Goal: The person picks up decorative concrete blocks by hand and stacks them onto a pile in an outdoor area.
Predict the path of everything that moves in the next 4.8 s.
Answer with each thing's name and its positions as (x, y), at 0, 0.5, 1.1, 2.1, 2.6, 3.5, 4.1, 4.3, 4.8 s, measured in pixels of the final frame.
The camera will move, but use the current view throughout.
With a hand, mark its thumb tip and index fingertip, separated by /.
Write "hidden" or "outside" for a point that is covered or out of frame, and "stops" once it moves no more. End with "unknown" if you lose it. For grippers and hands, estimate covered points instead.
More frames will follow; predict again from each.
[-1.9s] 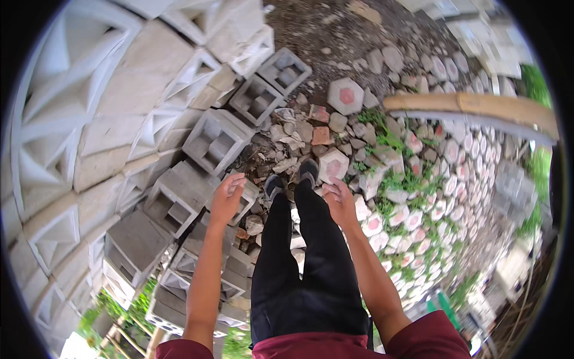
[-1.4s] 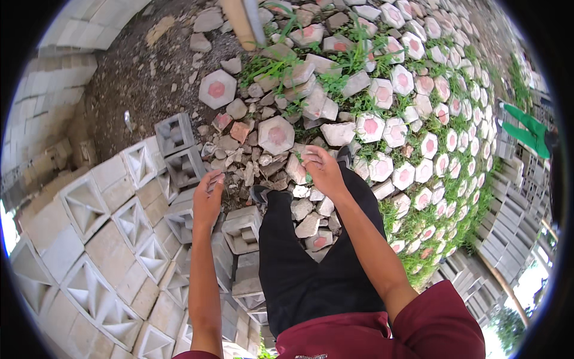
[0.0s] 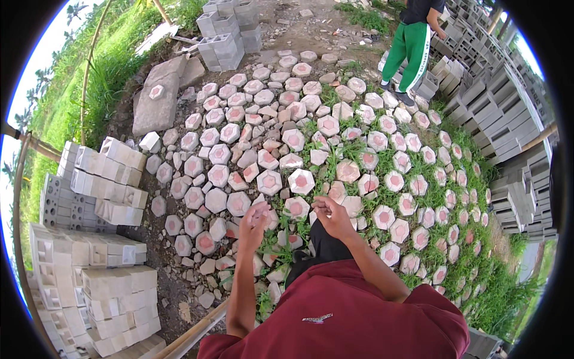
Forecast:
left hand: (267, 211)/(266, 203) (253, 118)/(254, 113) (247, 77)/(246, 75) (215, 36)/(215, 37) (216, 20)/(215, 21) (210, 15)/(210, 17) (218, 34)/(216, 39) (223, 41)/(220, 49) (228, 47)/(224, 52)
right hand: (318, 209)/(317, 198) (296, 99)/(295, 92) (281, 63)/(280, 59) (241, 28)/(242, 28) (233, 13)/(232, 14) (225, 10)/(225, 11) (228, 28)/(234, 30) (228, 34)/(238, 37) (232, 42)/(235, 45)

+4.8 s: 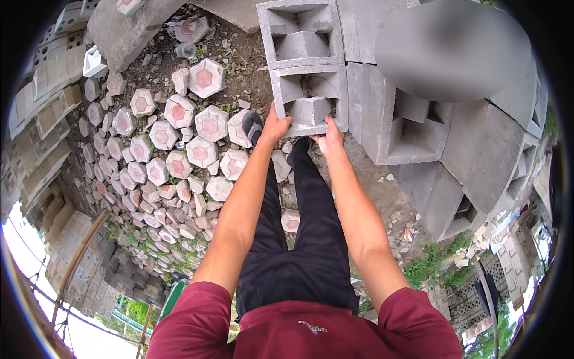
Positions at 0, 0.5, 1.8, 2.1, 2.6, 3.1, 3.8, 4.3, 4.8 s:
gray square decorative concrete block: (309, 100) (301, 123) (115, 263) (110, 289) (89, 302) (93, 292) (114, 299) stops
left hand: (291, 118)/(280, 99) (281, 149)/(270, 126) (137, 284)/(130, 268) (129, 301)/(130, 287) (110, 318)/(110, 298) (110, 304)/(113, 287) (125, 307)/(127, 302) (129, 311)/(130, 306) (125, 306)/(127, 303)
right hand: (326, 116)/(323, 117) (322, 143)/(325, 137) (91, 256)/(93, 224) (98, 291)/(91, 264) (75, 294)/(74, 275) (79, 286)/(78, 270) (101, 290)/(101, 279) (108, 300)/(107, 292) (107, 298)/(108, 292)

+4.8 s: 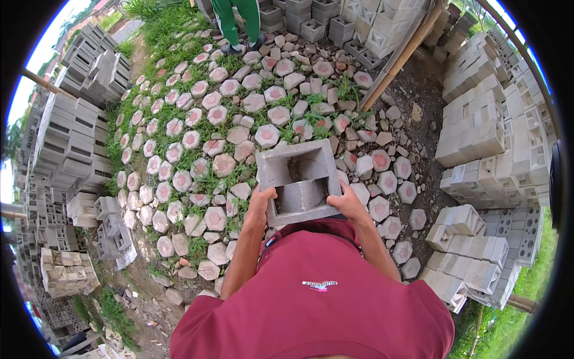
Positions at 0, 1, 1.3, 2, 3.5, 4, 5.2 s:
gray square decorative concrete block: (300, 182) (286, 45) (286, 35) (287, 20) outside (312, 9) (327, 6)
left hand: (274, 199)/(275, 189) (266, 57)/(267, 55) (250, 30)/(258, 38) (268, 11)/(271, 23) outside/(288, 1) (302, 8)/(302, 12) (321, 6)/(320, 8)
right hand: (328, 203)/(328, 186) (296, 52)/(305, 55) (297, 38)/(300, 42) (300, 18)/(302, 26) outside/(311, 0) (317, 13)/(319, 15) (328, 9)/(333, 11)

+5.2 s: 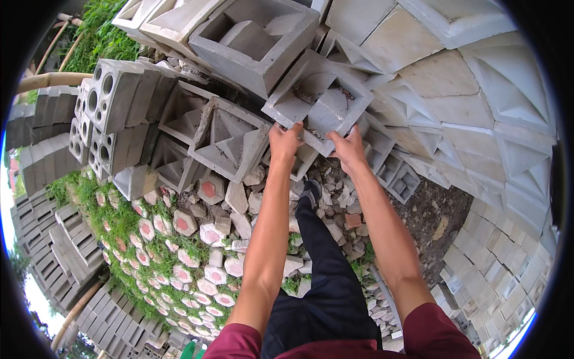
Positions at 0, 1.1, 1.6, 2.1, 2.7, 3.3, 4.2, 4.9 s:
gray square decorative concrete block: (318, 101) (328, 93) (328, 93) hidden hidden hidden hidden hidden
left hand: (301, 122)/(297, 119) (222, 258)/(218, 251) (213, 326)/(210, 322) outside outside outside outside outside
right hand: (328, 134)/(342, 118) (231, 252)/(232, 244) (195, 323)/(193, 318) outside/(203, 357) outside outside outside outside

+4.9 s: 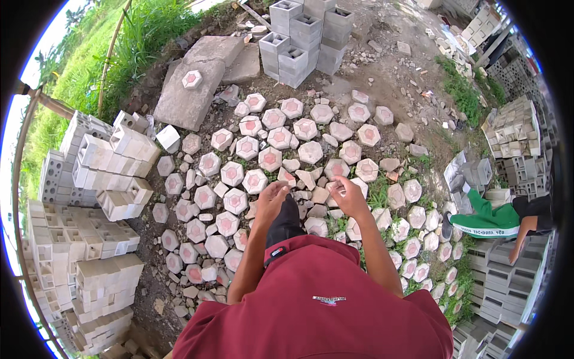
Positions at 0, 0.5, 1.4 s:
left hand: (285, 184)/(287, 180) (276, 115)/(274, 115) (288, 65)/(288, 69)
right hand: (330, 187)/(333, 178) (305, 117)/(310, 114) (306, 62)/(309, 63)

